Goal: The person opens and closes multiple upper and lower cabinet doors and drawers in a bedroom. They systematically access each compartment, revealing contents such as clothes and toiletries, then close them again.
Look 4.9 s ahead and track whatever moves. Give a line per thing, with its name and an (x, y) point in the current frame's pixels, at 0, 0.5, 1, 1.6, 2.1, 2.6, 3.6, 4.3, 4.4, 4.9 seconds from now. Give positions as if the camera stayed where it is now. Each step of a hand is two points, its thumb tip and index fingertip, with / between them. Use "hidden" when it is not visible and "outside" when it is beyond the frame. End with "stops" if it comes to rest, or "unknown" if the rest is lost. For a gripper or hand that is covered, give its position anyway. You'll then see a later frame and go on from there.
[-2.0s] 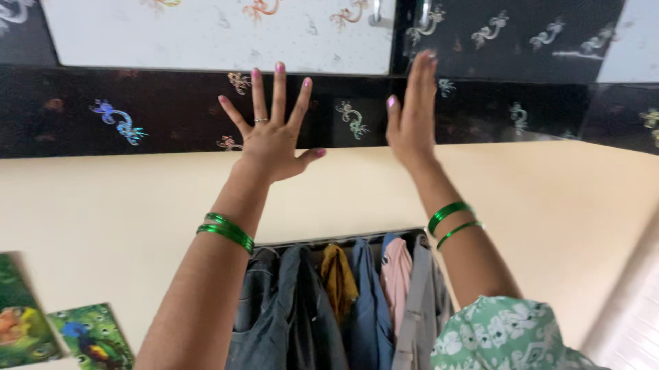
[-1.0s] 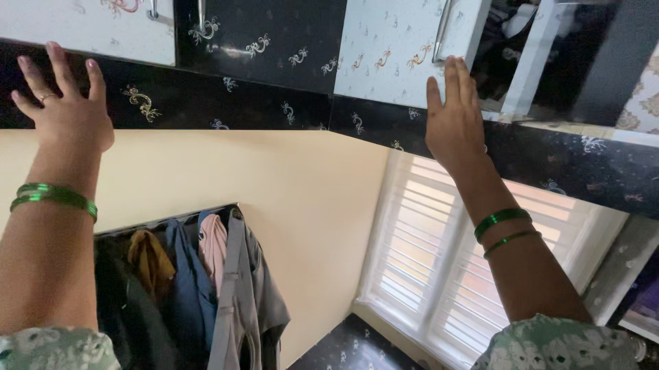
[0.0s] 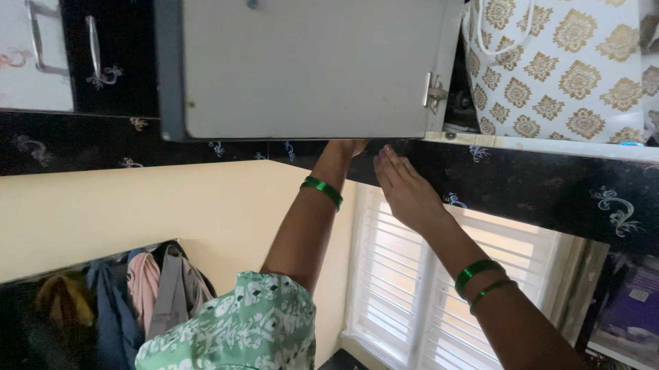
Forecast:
black patterned cabinet door: (304, 67) (304, 67) (311, 74) (331, 40) (468, 86) outside outside outside outside outside
left hand: (356, 97)/(366, 96) (383, 122)/(388, 118) (196, 58)/(238, 75) outside (439, 19)/(464, 27) (558, 8)/(590, 27) outside outside outside outside
right hand: (390, 184)/(382, 156) (413, 191)/(407, 168) (410, 192)/(404, 174) (265, 168)/(295, 52) (441, 124)/(485, 0) unknown

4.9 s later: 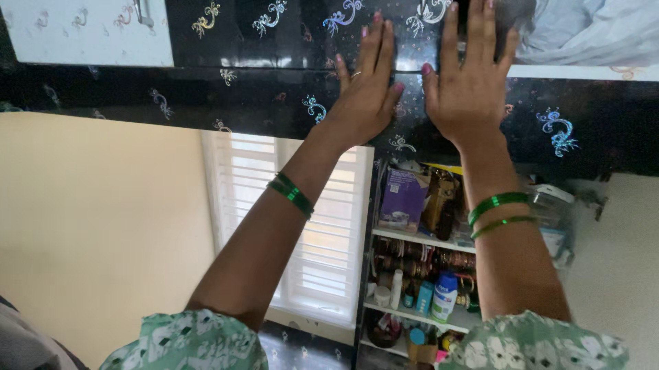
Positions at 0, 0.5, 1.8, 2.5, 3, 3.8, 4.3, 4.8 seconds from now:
black patterned cabinet door: (309, 33) hidden (328, 25) stops
white patterned cabinet door: hidden hidden hidden hidden outside outside (658, 25) (613, 43)
left hand: (398, 86)/(387, 26) (376, 221)/(370, 170) unknown
right hand: (424, 67)/(455, 7) (403, 167)/(441, 119) unknown

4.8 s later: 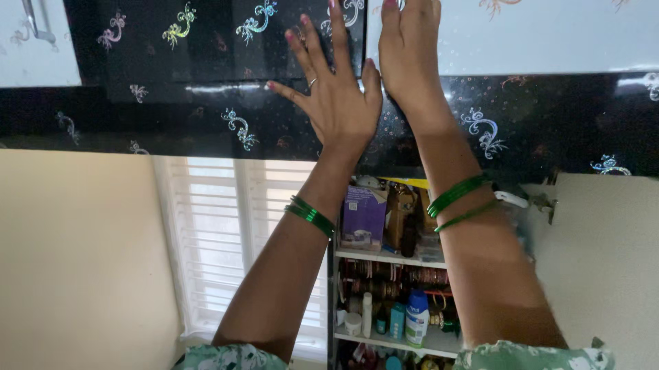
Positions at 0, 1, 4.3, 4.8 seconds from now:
white patterned cabinet door: (525, 36) (585, 37) stops
left hand: (369, 62)/(335, 14) (389, 97)/(381, 65) unknown
right hand: outside (403, 92)/(429, 48) unknown

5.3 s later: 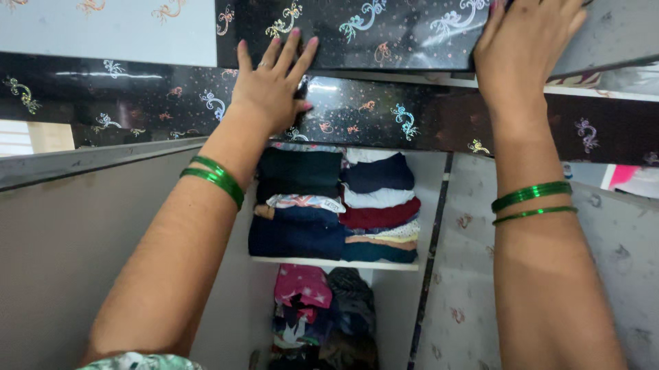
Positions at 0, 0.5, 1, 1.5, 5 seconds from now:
black patterned cabinet door: (355, 34) (355, 43) (358, 45) (362, 46) (314, 42)
white patterned cabinet door: (618, 36) (618, 36) (618, 36) (618, 36) outside
left hand: (311, 106)/(317, 40) (304, 123)/(304, 54) (304, 122)/(305, 53) (303, 123)/(306, 55) outside
right hand: (502, 16)/outside (476, 44)/(495, 24) (472, 51)/(492, 28) (465, 54)/(493, 28) outside

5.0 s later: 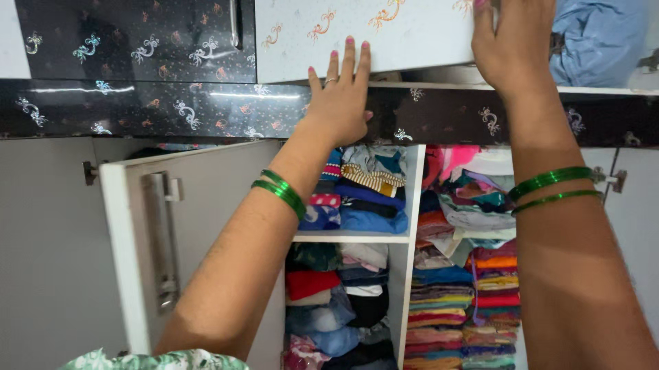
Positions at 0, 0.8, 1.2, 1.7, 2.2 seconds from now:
white patterned cabinet door: (376, 33) (389, 63) stops
left hand: (367, 118)/(363, 45) (378, 133)/(368, 76) (374, 118)/(366, 79) (371, 107)/(361, 79) (369, 105)/(373, 76)
right hand: (488, 13)/(490, 5) (464, 52)/(461, 58) (454, 53)/(455, 58) (442, 64)/(453, 61) (437, 65)/(452, 54)

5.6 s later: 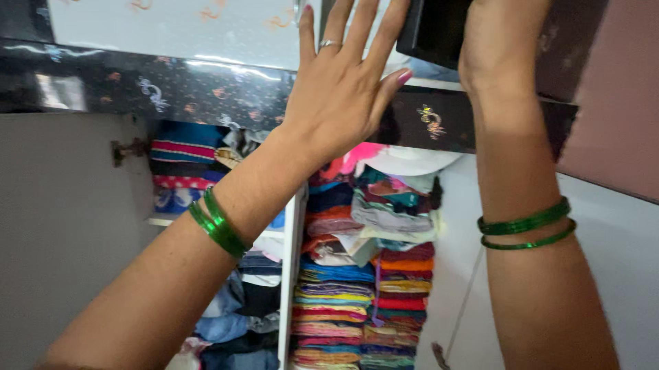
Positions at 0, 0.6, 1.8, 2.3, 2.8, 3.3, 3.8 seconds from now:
black patterned cabinet door: (448, 33) (431, 45) hidden hidden hidden hidden hidden
left hand: (401, 73)/outside (318, 93)/(295, 38) (316, 89)/(324, 59) (318, 91)/(321, 59) (315, 88)/(319, 61) (307, 117)/(311, 87) (309, 253)/(310, 226)
right hand: outside outside/(365, 7) unknown

